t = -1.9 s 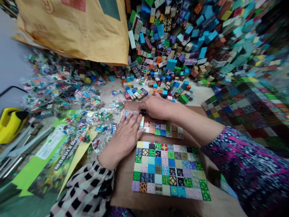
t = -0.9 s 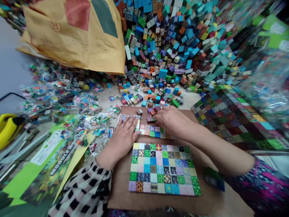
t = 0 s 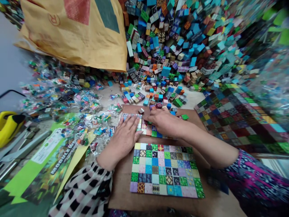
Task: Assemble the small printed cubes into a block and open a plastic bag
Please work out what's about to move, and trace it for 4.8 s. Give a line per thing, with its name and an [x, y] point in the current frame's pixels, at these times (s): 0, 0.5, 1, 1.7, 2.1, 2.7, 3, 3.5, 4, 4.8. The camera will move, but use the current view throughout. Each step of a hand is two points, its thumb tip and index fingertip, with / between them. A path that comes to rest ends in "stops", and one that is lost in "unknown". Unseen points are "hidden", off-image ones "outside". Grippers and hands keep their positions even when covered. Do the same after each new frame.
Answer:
green patterned cube: hidden [162, 119] [162, 118] [163, 117] [161, 117] [153, 117] [151, 117] stops
left hand: [141, 131]/[139, 119] [142, 132]/[142, 121] stops
right hand: [154, 123]/[147, 125] [162, 108]/[157, 104] [160, 123]/[159, 123] [161, 120]/[162, 116] [161, 121]/[157, 115] [155, 122]/[151, 117] [155, 121]/[151, 117] [156, 121]/[149, 119] [150, 111]/[147, 113] [145, 112]/[145, 114]

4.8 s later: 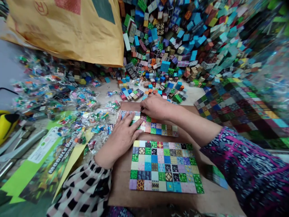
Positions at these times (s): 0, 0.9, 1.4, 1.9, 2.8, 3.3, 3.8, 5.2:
short row of dark red and green cubes: hidden hidden hidden [182, 113] [182, 113] [179, 114] [164, 118] hidden
left hand: [141, 130]/[142, 120] [141, 131]/[142, 119] [141, 131]/[141, 119] [132, 121]/[132, 113] [129, 121]/[130, 111] [129, 121]/[131, 111] [129, 121]/[131, 112] [145, 114]/[147, 108]
right hand: [144, 109]/[143, 111] [146, 112]/[143, 114] [152, 109]/[148, 110] [156, 119]/[153, 119] [163, 125]/[157, 126] [184, 117]/[176, 113] [169, 120]/[164, 119] [170, 113]/[170, 108]

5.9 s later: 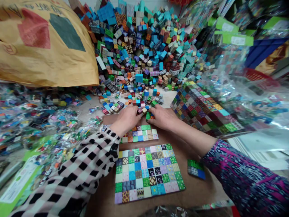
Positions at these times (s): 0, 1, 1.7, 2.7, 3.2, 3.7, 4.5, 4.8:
cluster of maroon and purple cubes: [142, 110] [139, 107] [140, 108] [147, 119] [147, 119] [143, 121] hidden hidden
left hand: [140, 114]/[138, 115] [139, 113]/[138, 114] [139, 112]/[138, 113] [144, 120]/[143, 122] [141, 121]/[145, 122] unknown
right hand: [150, 119]/[151, 114] [141, 117]/[144, 107] [146, 116]/[143, 104] [155, 121]/[153, 123] [153, 121]/[152, 122] [150, 119]/[148, 120] [145, 140]/[138, 121] [145, 137]/[137, 120]

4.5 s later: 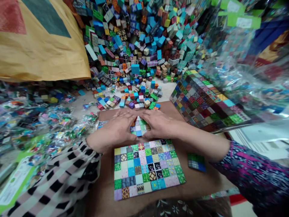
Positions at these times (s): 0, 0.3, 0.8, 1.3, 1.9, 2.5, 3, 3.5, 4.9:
small green, grey and blue cube slab: [196, 162] [196, 162] [196, 162] [196, 162] [196, 162] [196, 162] [196, 162] [179, 132] hidden
green, blue and orange cube cluster: [154, 106] [154, 106] [154, 106] [154, 106] [155, 107] [154, 107] [164, 118] stops
left hand: [139, 138]/[140, 115] [137, 137]/[140, 116] [142, 130]/[144, 115] [145, 135]/[146, 118] [144, 136]/[144, 119] [144, 135]/[144, 118] [144, 135]/[144, 119] [144, 134]/[144, 119] [145, 133]/[145, 115]
right hand: [143, 136]/[135, 116] [144, 132]/[134, 115] [154, 106]/[150, 101] [160, 120]/[155, 122] [159, 109]/[157, 108] [153, 109]/[155, 106] [187, 152]/[182, 146] [179, 133]/[176, 131] [149, 106]/[148, 99]

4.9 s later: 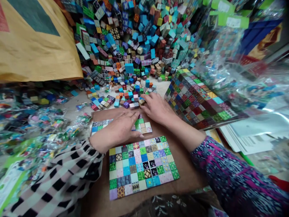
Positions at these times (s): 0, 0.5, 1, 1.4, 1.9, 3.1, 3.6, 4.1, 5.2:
long narrow block of printed cubes: [137, 125] [137, 125] [137, 125] [137, 125] [137, 125] [125, 127] [122, 128] [123, 127] [123, 124]
brown patterned cube pair: [142, 101] [141, 103] [143, 107] [146, 112] [147, 115] [146, 118] hidden hidden [146, 115]
left hand: [140, 132]/[140, 114] [135, 109]/[136, 107] [135, 106]/[134, 108] [134, 110]/[137, 112] [135, 114]/[137, 115] [111, 121]/[111, 111] unknown
right hand: [144, 105]/[142, 99] [143, 107]/[140, 103] [147, 110]/[143, 109] [148, 114]/[144, 112] [148, 118]/[144, 117] [148, 130]/[147, 121] [146, 136]/[139, 118] [145, 133]/[137, 119] [155, 127]/[151, 128]

